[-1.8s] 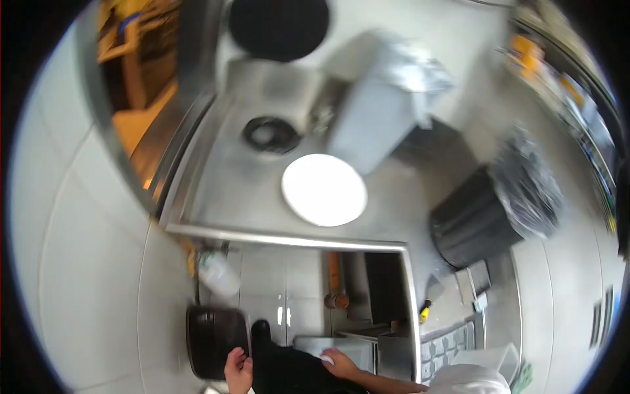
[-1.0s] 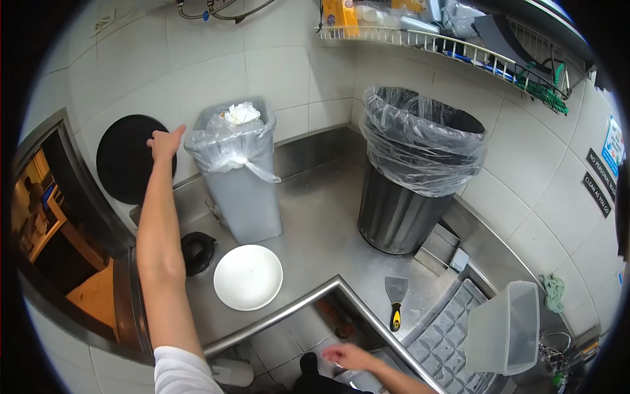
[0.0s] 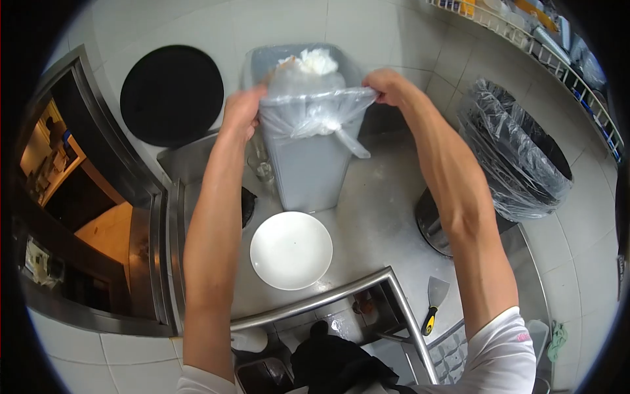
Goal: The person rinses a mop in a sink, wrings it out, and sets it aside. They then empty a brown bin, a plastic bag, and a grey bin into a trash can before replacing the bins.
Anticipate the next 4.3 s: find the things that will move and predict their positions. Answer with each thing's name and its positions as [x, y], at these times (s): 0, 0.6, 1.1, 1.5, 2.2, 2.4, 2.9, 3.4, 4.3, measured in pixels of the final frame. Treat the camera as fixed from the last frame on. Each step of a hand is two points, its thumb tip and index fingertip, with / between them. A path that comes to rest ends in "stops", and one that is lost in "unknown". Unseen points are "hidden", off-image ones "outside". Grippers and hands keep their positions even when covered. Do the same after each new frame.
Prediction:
grey bin with clear liner: [307, 123] [373, 143] [388, 147] [380, 154] [403, 199] [417, 199] [436, 295] [352, 380] [320, 338]
white plate: [291, 250] [291, 250] [281, 257] [271, 263] stops
left hand: [268, 82]/[268, 88] [252, 272]/[239, 268] [251, 277]/[251, 281] [300, 115]/[306, 124] [359, 132]/[362, 139] [379, 114]/[386, 121] outside outside [292, 367]/[286, 364]
right hand: [362, 81]/[363, 81] [434, 118]/[432, 117] [445, 134]/[451, 123] [436, 109]/[434, 110] [496, 229]/[496, 208] [526, 238]/[523, 219] [563, 309]/[561, 283] outside [335, 340]/[337, 335]

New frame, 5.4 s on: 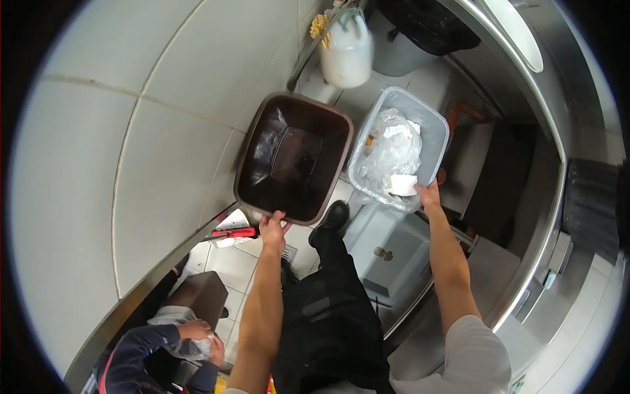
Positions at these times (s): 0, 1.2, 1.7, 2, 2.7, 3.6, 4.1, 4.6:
grey bin with clear liner: [397, 150] [356, 146] [339, 154] [341, 153] [341, 150] [355, 105] [343, 100] [343, 100]
dark brown bin: [293, 159] [345, 257] stops
white plastic jug: [346, 49] [346, 49] [406, 61] [437, 60] stops
left hand: [282, 212]/[278, 207] [361, 188]/[351, 183] [359, 200]/[349, 196] [361, 200]/[349, 199] [352, 196]/[337, 188] [356, 148]/[346, 138] [312, 304]/[288, 290] [274, 327]/[272, 322]
right hand: [415, 183]/[422, 169] [398, 197]/[394, 194] [434, 52]/[434, 48] [448, 44]/[447, 38] [453, 63]/[461, 57] [403, 152]/[415, 148] [402, 287]/[402, 282] [351, 383]/[352, 378]

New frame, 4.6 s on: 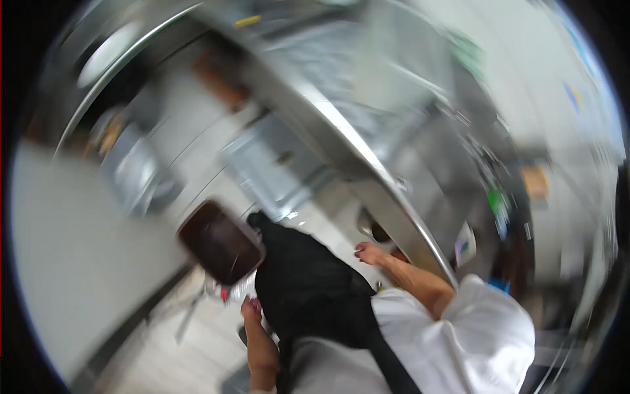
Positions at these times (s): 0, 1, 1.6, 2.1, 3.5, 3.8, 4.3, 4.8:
dark brown bin: [222, 242] [255, 249] [262, 249] [230, 226] [220, 213] [251, 230] [252, 253] [252, 253]
clear plastic container: [404, 59] [404, 59] [404, 59] [467, 121] [441, 180] [439, 178] [433, 180] [438, 183]
white bin lid frame: hidden hidden hidden hidden [221, 301] [221, 301] [221, 301] [206, 270]
left hand: [249, 290]/[253, 290] [243, 289]/[243, 285] [253, 306]/[248, 296] [221, 254]/[219, 258] [240, 244]/[238, 244] [265, 264]/[262, 264] [285, 339]/[277, 319] [291, 303]/[285, 287]
right hand: [358, 249]/[359, 246] [469, 145]/[473, 135] [459, 78]/[455, 80] [520, 151]/[519, 149] [440, 205]/[442, 208] [450, 198]/[460, 187] [455, 140]/[453, 140] [466, 141]/[464, 141]

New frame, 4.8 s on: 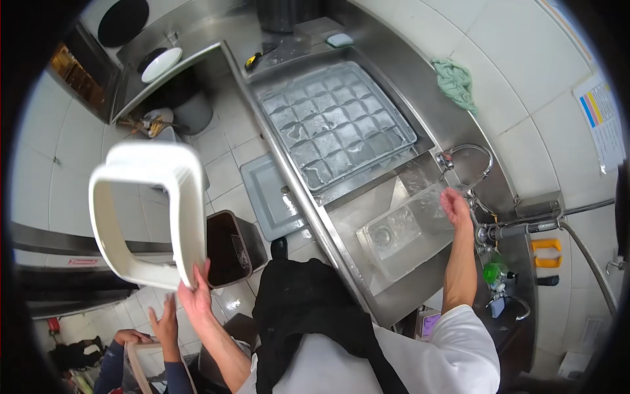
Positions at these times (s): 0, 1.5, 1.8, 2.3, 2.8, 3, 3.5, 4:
grey bin with clear liner: [177, 145] [177, 145] [177, 145] [164, 164] [169, 169] [184, 187] stops
clear plastic container: [408, 232] [391, 225] stops
white bin lid frame: [150, 217] [201, 158] [180, 214] [185, 232] [161, 218] [162, 195] [177, 185] [182, 186]
left hand: [185, 266]/[190, 256] [213, 219]/[208, 215] [203, 246]/[208, 240] [210, 252]/[215, 251] [179, 235]/[183, 233] [177, 206]/[176, 214] [166, 203]/[158, 219] [171, 217]/[166, 215]
right hand: [448, 186]/[445, 186] [244, 130]/[252, 109] [192, 187]/[198, 186] [171, 169]/[168, 167] [184, 187]/[183, 186] [187, 179]/[192, 178] [189, 179]/[192, 165] [190, 180]/[192, 168]

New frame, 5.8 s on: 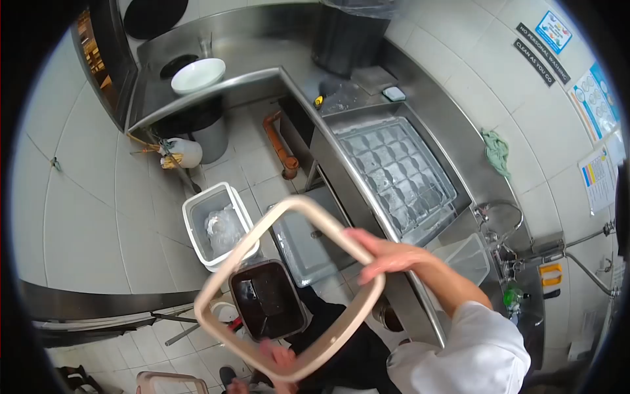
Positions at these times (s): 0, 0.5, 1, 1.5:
beige bin lid frame: [290, 289] [408, 159] [377, 160] [377, 160]
left hand: [237, 363]/[251, 340] [216, 242]/[206, 264] [202, 235]/[193, 236] [203, 244]/[187, 242]
right hand: [363, 279]/[343, 231] [427, 173]/[417, 176] [232, 208]/[242, 192] [237, 219]/[239, 208]

